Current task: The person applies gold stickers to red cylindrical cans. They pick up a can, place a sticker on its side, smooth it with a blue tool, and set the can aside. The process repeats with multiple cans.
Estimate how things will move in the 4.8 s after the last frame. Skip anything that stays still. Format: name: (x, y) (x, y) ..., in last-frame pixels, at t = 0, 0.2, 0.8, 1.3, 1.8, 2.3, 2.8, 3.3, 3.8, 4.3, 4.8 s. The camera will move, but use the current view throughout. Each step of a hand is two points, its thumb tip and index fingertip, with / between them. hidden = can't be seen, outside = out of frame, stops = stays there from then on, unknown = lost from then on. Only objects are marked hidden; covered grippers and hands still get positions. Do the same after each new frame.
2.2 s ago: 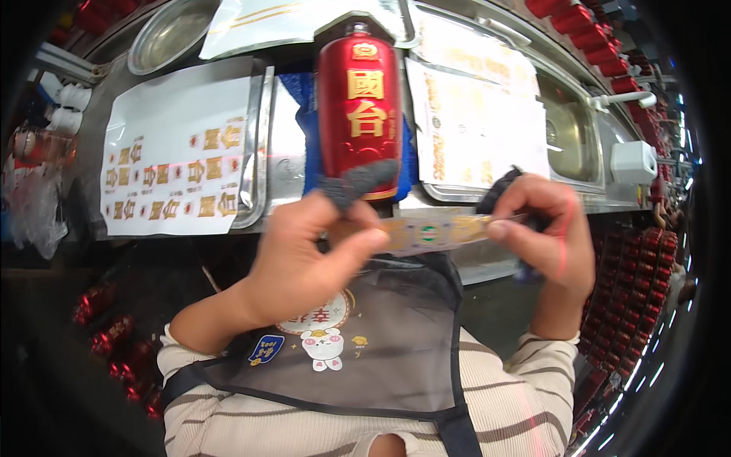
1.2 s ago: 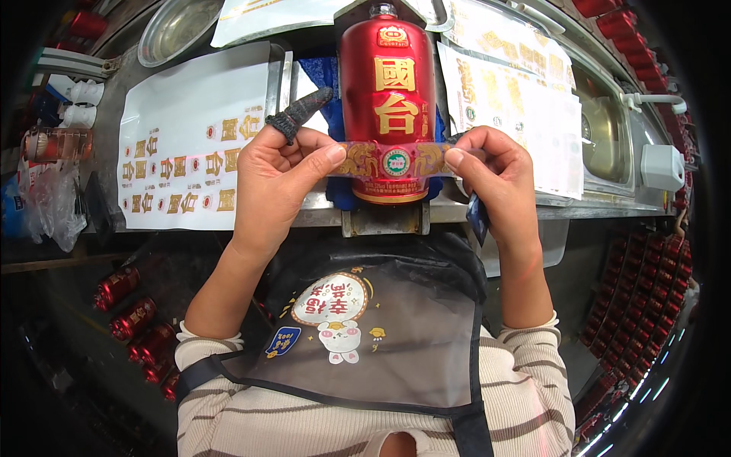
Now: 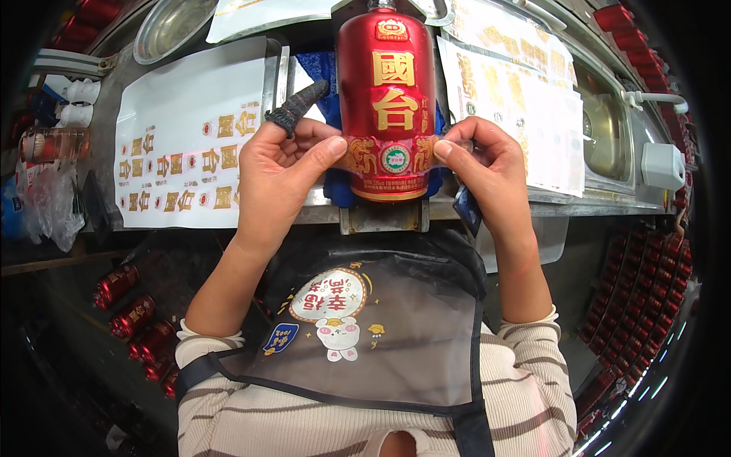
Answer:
wide gold sticker with green emblem: (394, 157) (394, 157) (396, 154) (399, 146) (403, 146) (400, 146) (389, 148) (367, 147) (393, 150) (396, 148) (405, 144)
blue scraper: (467, 208) (466, 200) (457, 205) (452, 207) (454, 220) (467, 215) (452, 230) (428, 171) (475, 166) (462, 160) (402, 227)
left hand: (335, 140)/(329, 116) (332, 134)/(313, 94) (374, 150)/(348, 92) (389, 148)/(358, 97) (373, 170)/(346, 95) (365, 166)/(340, 98) (370, 169)/(337, 98) (371, 172)/(342, 101) (405, 143)/(370, 109) (418, 225)/(394, 172) (373, 219)/(351, 185)
right hand: (439, 144)/(442, 142) (456, 136)/(461, 121) (423, 134)/(437, 106) (416, 136)/(434, 103) (423, 167)/(438, 110) (445, 158)/(439, 111) (417, 168)/(432, 114) (425, 168)/(444, 130) (463, 154)/(478, 137) (453, 161)/(471, 146) (399, 208)/(391, 187)

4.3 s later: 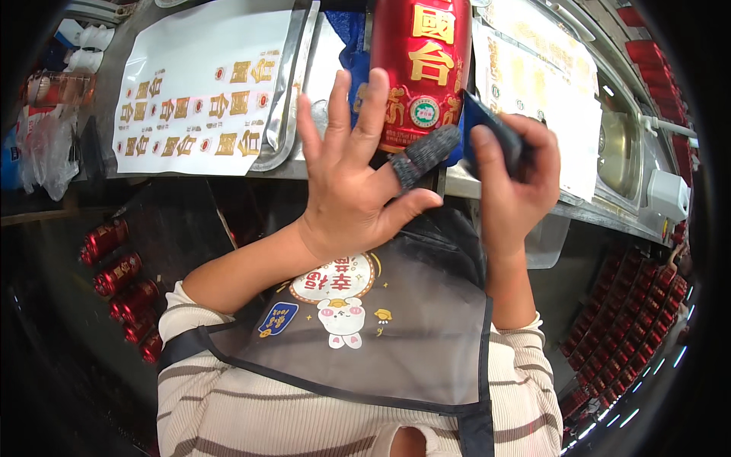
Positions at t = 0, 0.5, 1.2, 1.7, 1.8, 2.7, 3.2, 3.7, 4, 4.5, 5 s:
wide gold sticker with green emblem: (423, 112) (431, 111) (439, 112) (449, 115) (453, 116) (447, 114) (448, 109) (433, 118) (435, 119) (427, 113) (430, 116)
blue scraper: (489, 135) (423, 190) (440, 266) (488, 146) (485, 144) (491, 128) (458, 149) (490, 142) (491, 150) (465, 191) (463, 186)
left hand: (436, 194)/(417, 137) (388, 183)/(368, 146) (422, 151)/(428, 49) (428, 110)/(395, 28) (432, 114)/(402, 29) (344, 118)/(329, 22) (404, 165)/(439, 61) (412, 166)/(374, 48) (417, 159)/(385, 40) (411, 111)/(368, 68) (423, 110)/(377, 74)
right hand: (480, 136)/(500, 122) (421, 171)/(420, 142) (433, 250)/(404, 228) (480, 140)/(505, 119) (475, 138)/(500, 119) (448, 153)/(443, 118) (461, 186)/(451, 168) (487, 128)/(502, 119) (480, 132)/(495, 122) (458, 112)/(466, 118) (448, 104)/(467, 112)

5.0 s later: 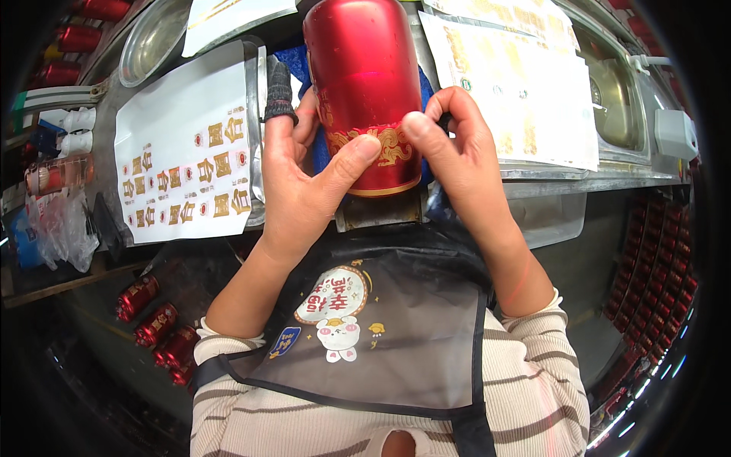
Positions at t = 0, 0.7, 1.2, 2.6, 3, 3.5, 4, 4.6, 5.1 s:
red bottle with gold lettering: (364, 94) (365, 94) (369, 90) (373, 93) (375, 91) (377, 90) (376, 85) (359, 90) (357, 89)
wide gold sticker with green emblem: (383, 145) (363, 140) (368, 141) (377, 142) (365, 145) (385, 143) (397, 144) (375, 153) (376, 138)
blue scraper: (437, 202) (437, 208) (437, 208) (454, 157) (470, 134) (417, 191) (402, 215) (414, 157) (420, 138)
left hand: (375, 141)/(328, 113) (392, 149)/(332, 114) (391, 198)/(325, 96) (390, 181)/(333, 103) (387, 180)/(351, 103) (364, 179)/(369, 135) (400, 175)/(378, 85) (371, 182)/(318, 98) (369, 184)/(305, 88)
right hand: (400, 125)/(428, 122) (402, 134)/(426, 120) (405, 132)/(427, 120) (443, 139)/(458, 121) (458, 122)/(474, 108) (415, 202)/(409, 188) (414, 200)/(409, 189) (411, 151)/(420, 127) (428, 122)/(437, 111)

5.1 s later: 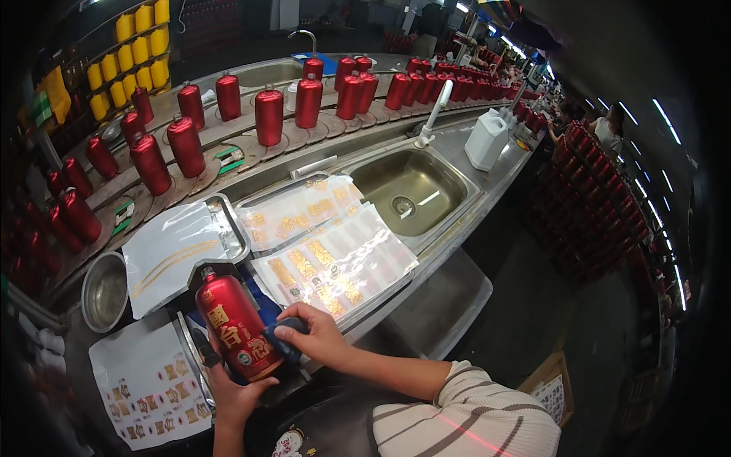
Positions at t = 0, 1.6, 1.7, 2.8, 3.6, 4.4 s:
plain red bottle: hidden hidden hidden (18, 295) (73, 210) (69, 346)
right hand: (284, 325)/(287, 315) (234, 439)/(194, 416) (232, 437)/(196, 416) (238, 430)/(207, 406) (297, 268)/(287, 254) (160, 324)/(143, 274)

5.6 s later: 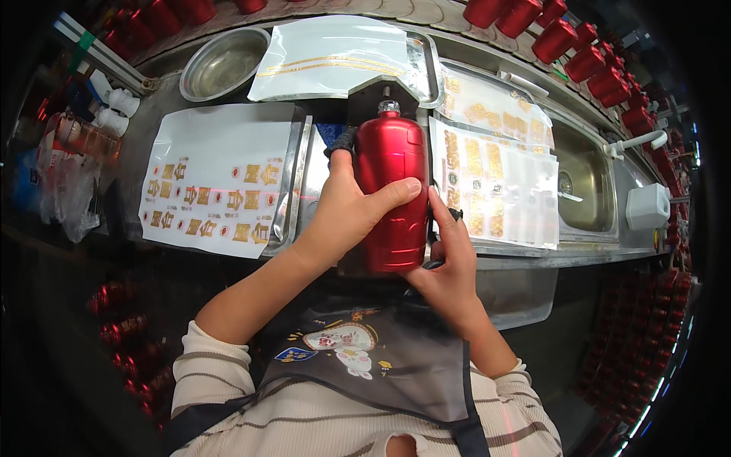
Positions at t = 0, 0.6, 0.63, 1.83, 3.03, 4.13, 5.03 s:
blue scraper: hidden hidden hidden (469, 187) hidden (441, 276) (441, 265)
plain red bottle: (392, 189) (382, 174) (382, 174) (382, 174) (382, 174) (378, 159) (381, 159)
thin gold strip sticker: (331, 65) (331, 65) (331, 65) (325, 68) (450, 207) (391, 227) (395, 222)
left hand: (417, 180)/(375, 158) (314, 115)/(292, 105) (285, 96)/(265, 94) (249, 73)/(232, 72) (395, 205)/(384, 145) (360, 217)/(341, 173) (370, 249)/(363, 226)
right hand: (395, 258)/(433, 188) (439, 253)/(455, 188) (445, 249)/(462, 187) (447, 130)/(454, 80) (485, 212)/(500, 215) (424, 229)/(431, 235) (424, 221)/(430, 228)

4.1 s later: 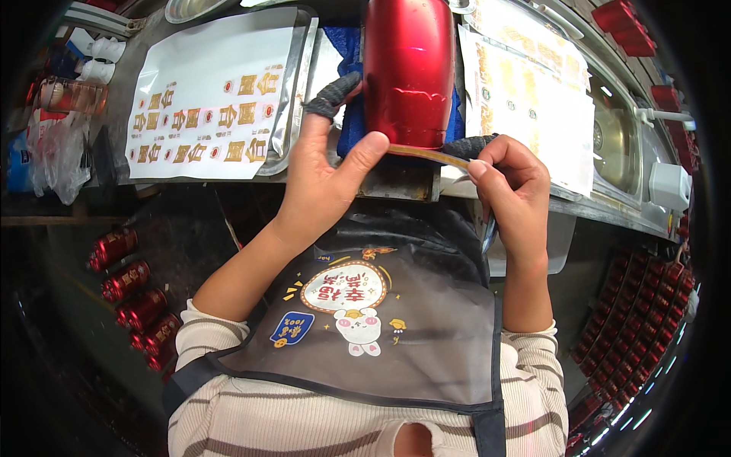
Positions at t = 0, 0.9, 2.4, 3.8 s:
blue scraper: (489, 232) (487, 217) (503, 231) (501, 222)
left hand: (383, 139)/(358, 83) (394, 186)/(387, 155) (375, 185)/(371, 146) (385, 177)/(404, 150)

